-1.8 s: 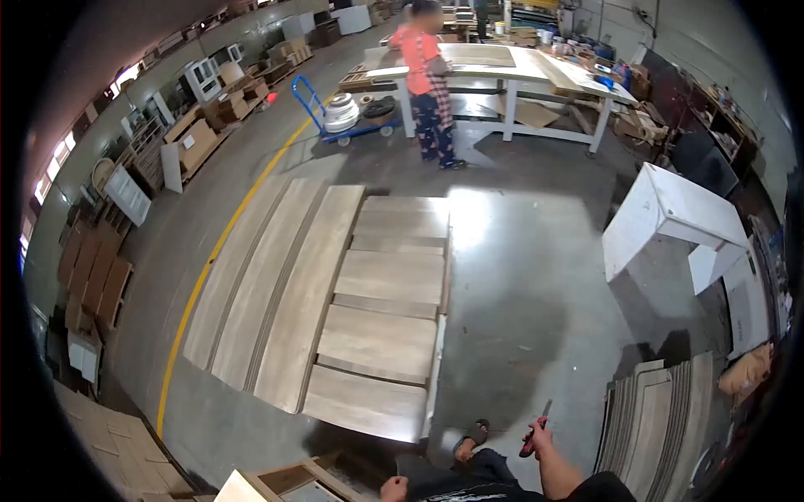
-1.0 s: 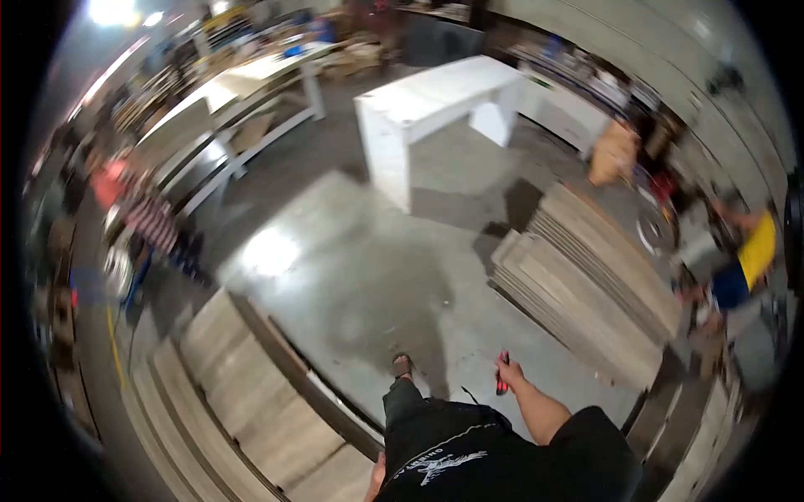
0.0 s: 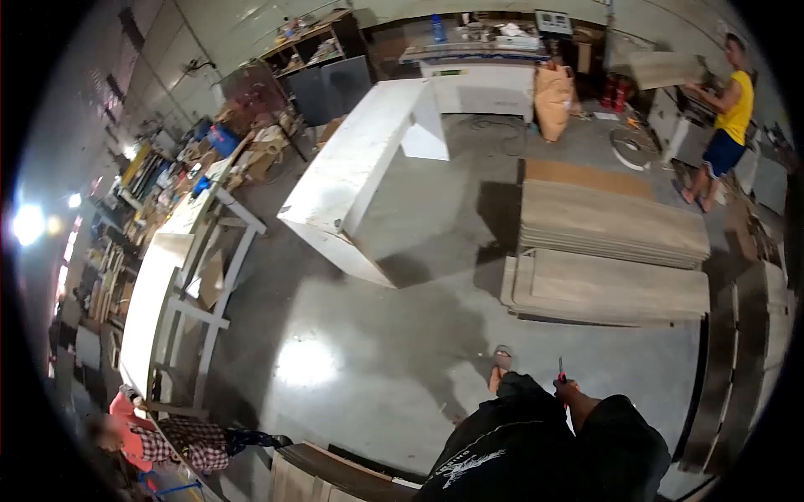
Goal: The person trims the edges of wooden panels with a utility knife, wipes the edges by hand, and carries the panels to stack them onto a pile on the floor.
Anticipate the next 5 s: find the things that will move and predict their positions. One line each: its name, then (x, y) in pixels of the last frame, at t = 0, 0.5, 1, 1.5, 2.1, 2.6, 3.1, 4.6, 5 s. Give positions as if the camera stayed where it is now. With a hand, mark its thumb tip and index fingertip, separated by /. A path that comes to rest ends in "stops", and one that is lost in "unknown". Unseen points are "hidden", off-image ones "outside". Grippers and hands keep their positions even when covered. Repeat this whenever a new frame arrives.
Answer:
red and black utility knife: (562, 380) (506, 272) (567, 344) (521, 291) (533, 318) (510, 309) (502, 296) (573, 213) (553, 226)
long wood-grain panel: (616, 218) (616, 218) (616, 218) (616, 218) (616, 218) (616, 218) (616, 218) (605, 204) (551, 203)
left hand: (438, 453)/(447, 462) (440, 420)/(447, 432) (430, 402)/(437, 414) (432, 415)/(439, 423) (430, 430)/(437, 436) (418, 408)/(425, 412) (388, 358)/(395, 361) (512, 179)/(507, 188) (418, 177)/(414, 187)
right hand: (549, 385)/(553, 385) (499, 268)/(502, 277) (555, 345)/(558, 345) (512, 281)/(513, 287) (522, 321)/(526, 322) (498, 298)/(500, 305) (491, 303)/(495, 298) (570, 206)/(567, 212) (561, 220)/(556, 222)

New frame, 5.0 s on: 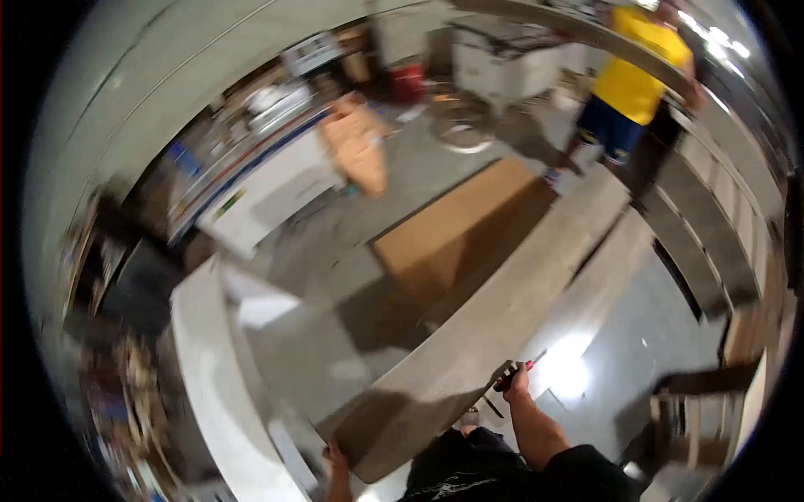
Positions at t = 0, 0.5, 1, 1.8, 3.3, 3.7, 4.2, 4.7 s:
red and black utility knife: (515, 373) (488, 424) (359, 447) (286, 444) outside outside outside outside
long wood-grain panel: (484, 336) (394, 477) (297, 497) (246, 446) outside stops
left hand: (332, 437)/(335, 442) outside outside outside outside outside outside outside
right hand: (518, 361)/(512, 364) (488, 411)/(483, 417) (347, 436)/(340, 433) (272, 435)/(280, 436) outside outside outside outside

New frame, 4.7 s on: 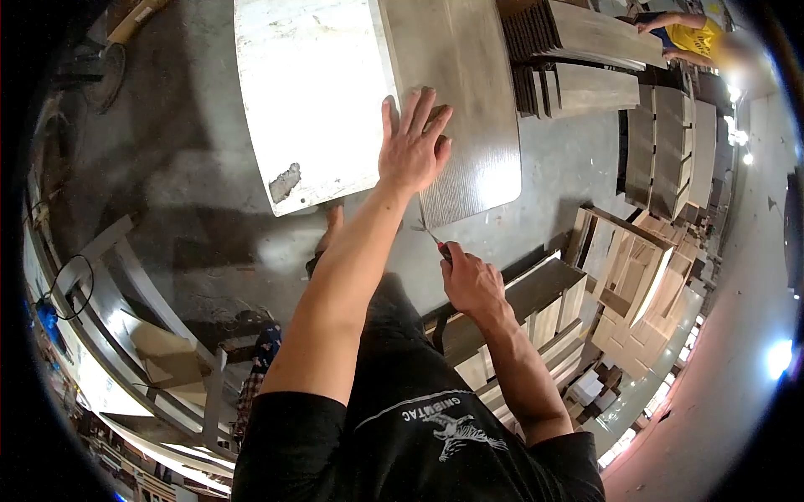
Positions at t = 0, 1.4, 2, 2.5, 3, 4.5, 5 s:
red and black utility knife: (445, 251) (436, 245) (437, 246) (432, 271) (444, 290) (453, 273) (430, 251)
left hand: (447, 142)/(447, 111) (446, 140)/(448, 110) (446, 140)/(448, 110) (447, 139)/(447, 110) (442, 167)/(443, 131) (409, 243)/(416, 238) (420, 234)/(431, 222)
right hand: (448, 263)/(452, 254) (438, 259)/(448, 253) (439, 259)/(447, 254) (432, 279)/(435, 270) (439, 295)/(438, 292) (445, 278)/(443, 266) (433, 248)/(427, 244)

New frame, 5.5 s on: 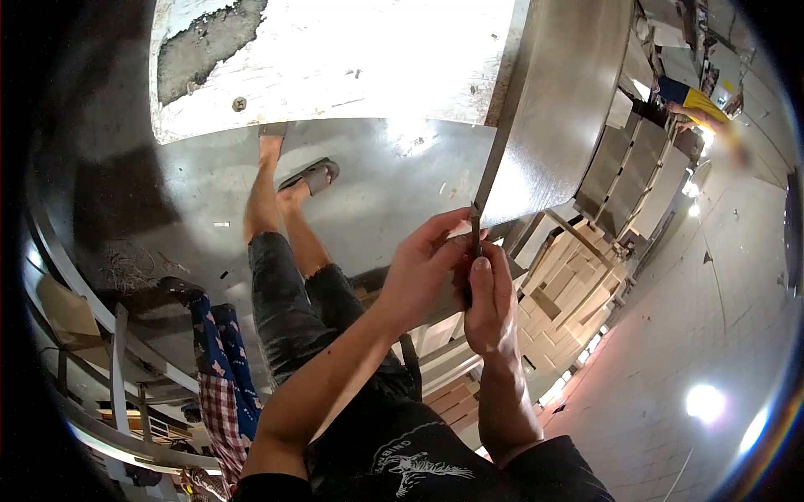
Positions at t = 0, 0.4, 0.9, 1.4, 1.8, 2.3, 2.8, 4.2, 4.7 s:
red and black utility knife: (475, 254) (477, 252) (477, 251) (477, 247) (475, 242) (444, 245) (420, 294) (473, 258) (468, 257)
left hand: (463, 237)/(469, 214) (466, 239)/(473, 214) (469, 242)/(470, 217) (468, 239)/(470, 217) (467, 234)/(470, 219) (443, 234)/(444, 220) (385, 255)/(379, 253) (464, 237)/(467, 222) (465, 236)/(466, 226)
right hand: (483, 256)/(462, 251) (485, 257)/(465, 255) (484, 258)/(464, 253) (481, 255)/(460, 253) (479, 251)/(457, 252) (449, 252)/(443, 233) (432, 277)/(405, 279) (478, 265)/(458, 254) (470, 270)/(455, 248)

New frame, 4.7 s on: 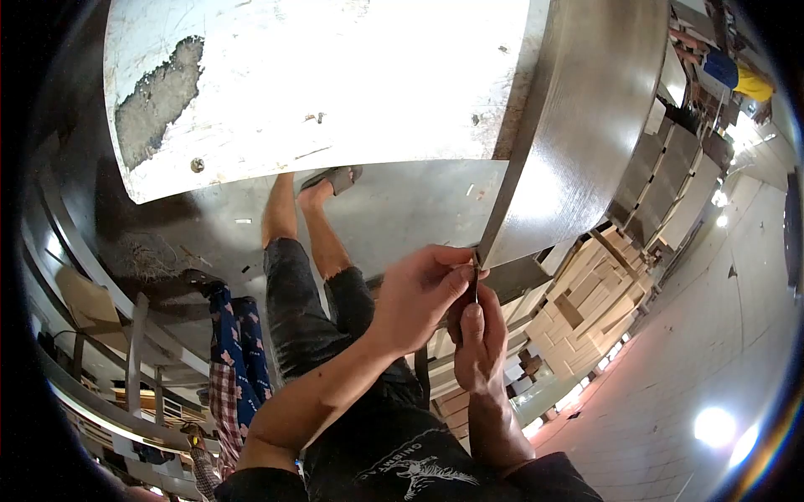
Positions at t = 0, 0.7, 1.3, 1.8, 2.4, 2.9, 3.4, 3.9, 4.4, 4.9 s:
red and black utility knife: (472, 289) (468, 285) (431, 307) (505, 311) (467, 301) (562, 260) (565, 261) (614, 230) (669, 102) (672, 18)
left hand: (467, 271)/(471, 257) (461, 262)/(466, 253) (410, 268)/(400, 268) (627, 95)/(663, 77) (626, 105)/(653, 77) (625, 102)/(659, 79) (629, 99)/(665, 79) (624, 96)/(661, 76) (614, 100)/(651, 72) (624, 92)/(657, 71)
right hand: (472, 304)/(460, 277) (470, 293)/(452, 278) (433, 313)/(423, 303) (513, 318)/(498, 298) (459, 310)/(479, 294) (564, 265)/(560, 259) (565, 265)/(566, 259) (612, 236)/(613, 230) (672, 107)/(665, 105) (676, 22)/(659, 20)

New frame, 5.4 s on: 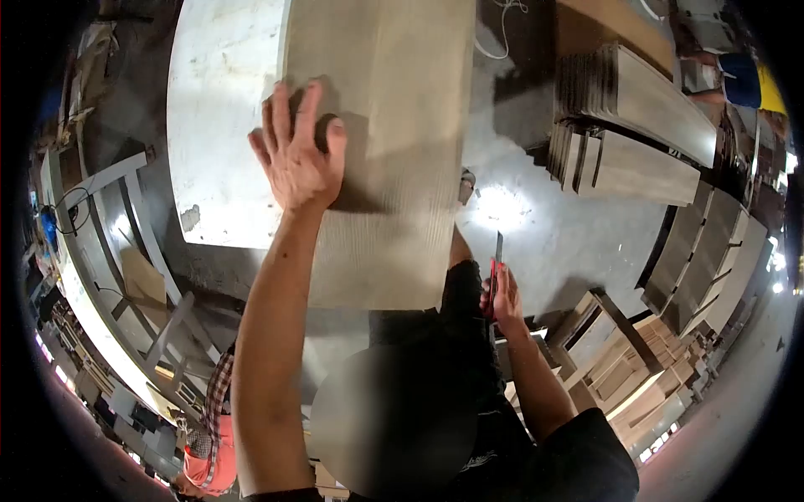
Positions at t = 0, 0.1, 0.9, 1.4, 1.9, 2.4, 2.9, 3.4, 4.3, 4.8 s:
red and black utility knife: (495, 272) (504, 227) outside outside hidden outside outside hidden hidden hidden
left hand: (334, 126)/(315, 87) (330, 110)/(302, 78) (321, 110)/(295, 73) (325, 98)/(295, 76) (320, 116)/(291, 110) outside unknown
right hand: (500, 266)/(487, 263) (509, 231)/(498, 224) outside outside unknown

